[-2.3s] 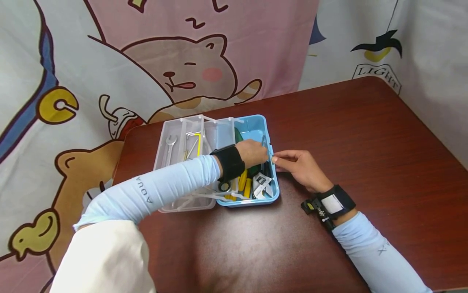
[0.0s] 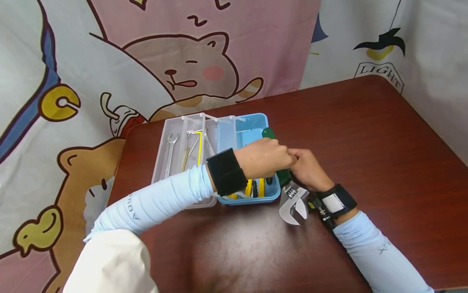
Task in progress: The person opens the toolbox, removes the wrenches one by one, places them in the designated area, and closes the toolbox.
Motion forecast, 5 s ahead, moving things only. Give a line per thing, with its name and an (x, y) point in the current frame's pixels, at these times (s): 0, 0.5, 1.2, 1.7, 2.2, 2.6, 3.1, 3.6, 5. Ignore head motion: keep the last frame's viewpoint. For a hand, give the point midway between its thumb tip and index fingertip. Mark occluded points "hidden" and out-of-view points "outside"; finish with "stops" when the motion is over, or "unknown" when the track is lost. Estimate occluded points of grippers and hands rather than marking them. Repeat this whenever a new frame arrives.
green-handled adjustable wrench: (282, 173) (296, 165) (285, 131) (283, 129) (285, 132) (288, 138) (287, 140) (284, 142) (302, 123)
left hand: (283, 166) (296, 163) (288, 133) (285, 133) (290, 141) (291, 145) (292, 144) (281, 141) (178, 159)

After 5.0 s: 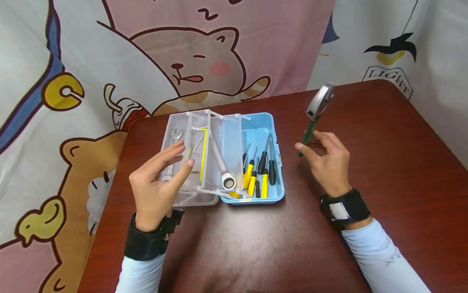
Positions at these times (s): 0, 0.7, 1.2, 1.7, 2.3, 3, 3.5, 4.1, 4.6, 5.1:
green-handled adjustable wrench: (312, 125) (312, 119) (323, 121) (338, 131) (350, 141) (353, 144) stops
left hand: (184, 155) (157, 164) (154, 165) (157, 165) (155, 165) (155, 165) (156, 166) (159, 164) (162, 159) (168, 151)
right hand: (303, 140) (316, 135) (331, 139) (346, 150) (360, 159) (365, 160) (363, 165) (362, 166) (360, 166) (359, 162)

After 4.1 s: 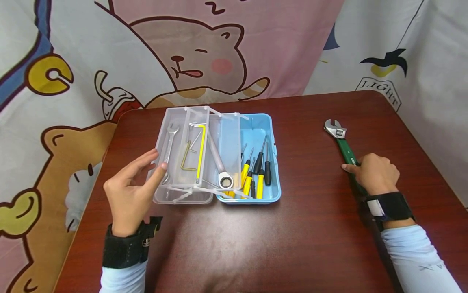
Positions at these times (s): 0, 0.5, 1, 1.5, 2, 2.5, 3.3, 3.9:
left hand: (156, 159) (160, 155) (168, 147) (205, 157) (217, 159) (219, 156) stops
right hand: (354, 171) (353, 171) (352, 167) (352, 165) (352, 163) stops

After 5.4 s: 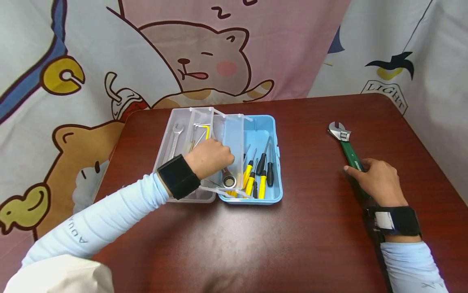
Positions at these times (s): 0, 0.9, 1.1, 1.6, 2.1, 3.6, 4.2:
silver ratcheting ring wrench: (220, 155) (222, 155) (222, 155) (222, 154) (222, 153) (228, 161) (224, 150)
left hand: (221, 165) (225, 167) (225, 166) (224, 163) (224, 163) (230, 167) (221, 150)
right hand: (359, 166) (359, 164) (359, 164) (358, 162) (357, 161) (357, 161) (352, 159)

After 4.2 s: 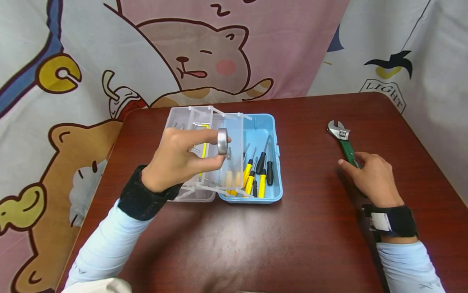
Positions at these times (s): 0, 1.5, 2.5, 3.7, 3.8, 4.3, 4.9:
silver ratcheting ring wrench: (225, 149) (239, 149) (253, 153) (269, 157) stops
left hand: (221, 149) (235, 146) (249, 151) (267, 156) (268, 157) (269, 160) (260, 157)
right hand: (352, 158) (331, 155) (313, 154) (282, 164) (280, 165) (273, 174) (273, 173)

